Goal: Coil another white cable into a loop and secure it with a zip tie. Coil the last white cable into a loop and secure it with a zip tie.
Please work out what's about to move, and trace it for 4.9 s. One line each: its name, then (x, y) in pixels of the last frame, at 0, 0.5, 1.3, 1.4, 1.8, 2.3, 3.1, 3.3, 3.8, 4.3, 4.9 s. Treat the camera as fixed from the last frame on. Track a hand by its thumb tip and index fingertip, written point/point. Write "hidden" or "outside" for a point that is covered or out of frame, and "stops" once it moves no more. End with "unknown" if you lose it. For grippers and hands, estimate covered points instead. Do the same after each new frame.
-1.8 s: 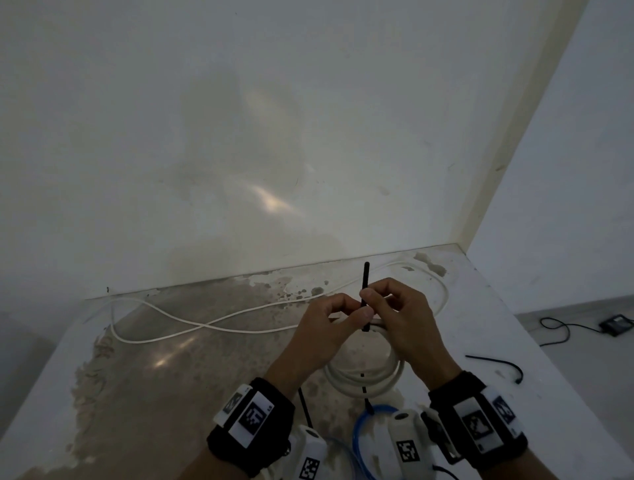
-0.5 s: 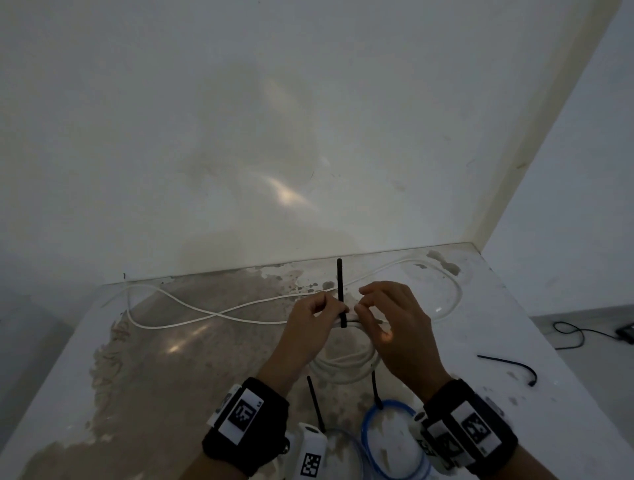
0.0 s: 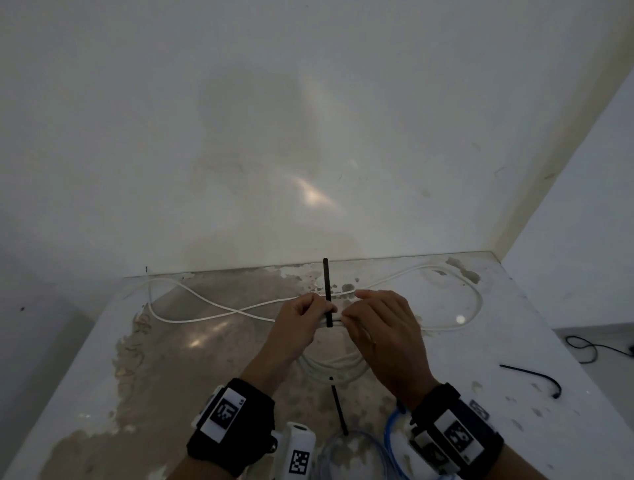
coiled white cable with black zip tie: (332, 353) (318, 370) (346, 356) (348, 354) (353, 355) (376, 381) (379, 408) (385, 400) (390, 400) (181, 478) (171, 458)
left hand: (328, 298)/(335, 316) (314, 315)/(311, 332) (342, 309)/(339, 323) (347, 307)/(347, 321) (343, 309)/(348, 325) (362, 320)/(373, 334) (387, 356)/(380, 371) (390, 350)/(388, 356) (366, 372)/(375, 381) outside (192, 478)/(176, 462)
right hand: (345, 318)/(348, 316) (315, 320)/(325, 314) (345, 285)/(334, 286) (350, 281)/(341, 280) (346, 313)/(345, 322) (370, 320)/(369, 338) (387, 333)/(386, 349) (395, 344)/(384, 351) (429, 380)/(412, 390) (371, 409)/(364, 420) (366, 421)/(359, 430)

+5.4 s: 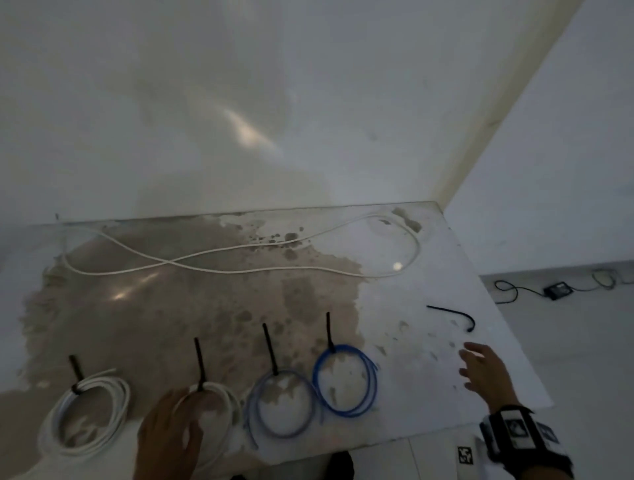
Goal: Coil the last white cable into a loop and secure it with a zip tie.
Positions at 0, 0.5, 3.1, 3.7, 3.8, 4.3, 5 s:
long white cable: (248, 257) (248, 257) hidden hidden hidden (227, 188) (277, 216)
black zip tie: (456, 313) (451, 312) hidden hidden hidden hidden (386, 330)
left hand: (193, 426)/(199, 396) (247, 390)/(237, 362) unknown
right hand: (460, 356)/(462, 351) (458, 323)/(474, 314) unknown

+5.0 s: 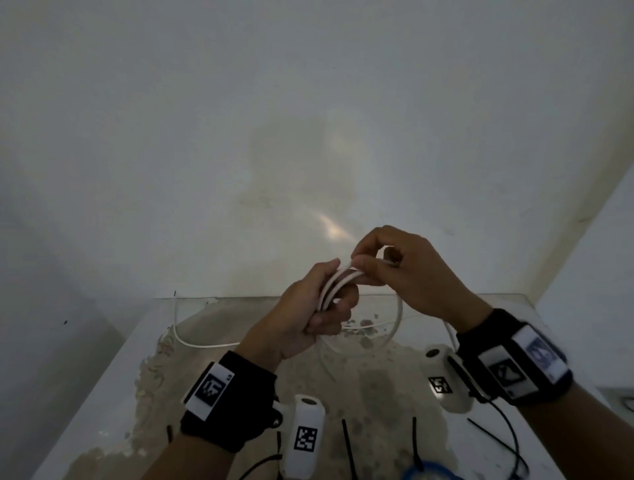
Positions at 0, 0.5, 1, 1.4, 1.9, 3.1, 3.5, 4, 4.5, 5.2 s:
long white cable: (361, 307) (356, 291) (300, 286) (361, 327) (373, 309) (368, 317) (300, 251) (310, 267) (353, 273) (286, 230)
left hand: (340, 262)/(365, 289) (322, 259)/(341, 271) (275, 242)/(298, 243) (342, 287)/(375, 304) (336, 274)/(359, 297) (343, 273)/(356, 290) (266, 228)/(281, 232) (292, 236)/(313, 250) (325, 230)/(340, 253) (253, 197)/(276, 219)
right hand: (359, 253)/(357, 258) (381, 267)/(369, 278) (347, 379)/(336, 380) (375, 281)/(371, 284) (409, 266)/(395, 298) (387, 254)/(380, 269) (394, 305)/(372, 316) (359, 311)/(349, 312) (386, 225)/(373, 237) (357, 308)/(342, 314)

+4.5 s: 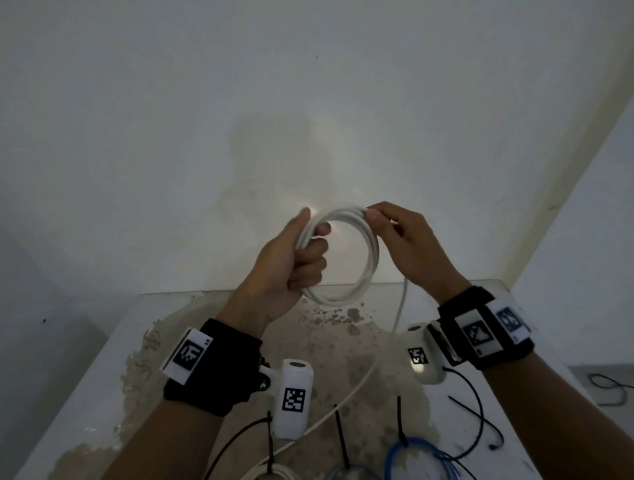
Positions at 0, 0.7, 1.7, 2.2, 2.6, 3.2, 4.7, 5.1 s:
long white cable: (338, 256) (272, 216) (316, 247) (317, 252) (369, 285) (391, 333) (446, 425) (420, 404)
black zip tie: (480, 418) (480, 418) (480, 418) (480, 418) hidden hidden (491, 419) (508, 384)
left hand: (310, 215)/(325, 237) (239, 184)/(262, 205) (273, 215)/(298, 232) (277, 216)/(298, 233) (351, 241)/(368, 280) (396, 276)/(399, 314) (440, 365)/(439, 397) (402, 346)/(415, 379)
right hand: (368, 210)/(357, 222) (342, 289)/(328, 296) (368, 339)/(350, 323) (391, 322)/(377, 325) (362, 309)/(355, 320) (401, 280)/(399, 278) (508, 456)/(496, 439) (506, 405)/(509, 407)

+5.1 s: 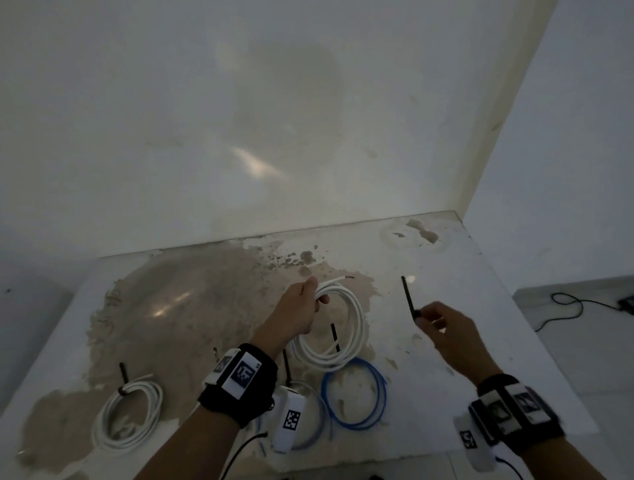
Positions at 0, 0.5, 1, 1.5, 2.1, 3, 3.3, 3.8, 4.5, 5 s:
long white cable: (329, 326) (323, 298) (313, 304) (306, 314) (296, 310) (290, 310) (292, 308) (287, 304) (279, 311) (279, 314)
black zip tie: (409, 300) (339, 321) (289, 248) (292, 257) (271, 261) (284, 260) (284, 263) (275, 265) (275, 270) (274, 275)
left hand: (314, 276)/(326, 305) (309, 247)/(317, 278) (303, 250)/(309, 284) (303, 257)/(313, 261) (279, 255)/(289, 259) (290, 260)/(302, 263) (287, 258)/(298, 262) (280, 252)/(293, 256) (285, 261)/(295, 263) (286, 261)/(297, 264)
right hand: (419, 320)/(420, 321) (355, 311)/(354, 318) (326, 276)/(322, 274) (325, 268)/(320, 265) (293, 304)/(301, 283) (312, 252)/(306, 238) (310, 254)/(304, 246) (307, 257)/(300, 247) (306, 260)/(296, 254) (306, 264)/(296, 258)

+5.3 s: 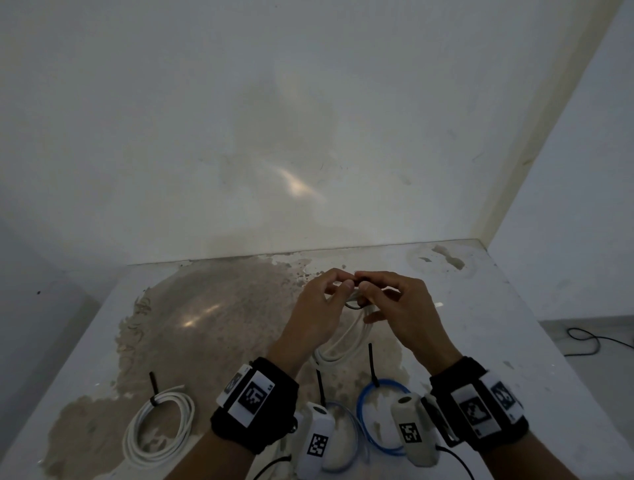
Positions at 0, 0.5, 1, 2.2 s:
long white cable: (344, 332) (346, 335) (342, 337) (360, 319)
black zip tie: (354, 295) (355, 296) (354, 301) (371, 268)
right hand: (364, 285)/(356, 274) (366, 281)/(362, 281) (362, 282)/(358, 286) (373, 260)/(366, 258)

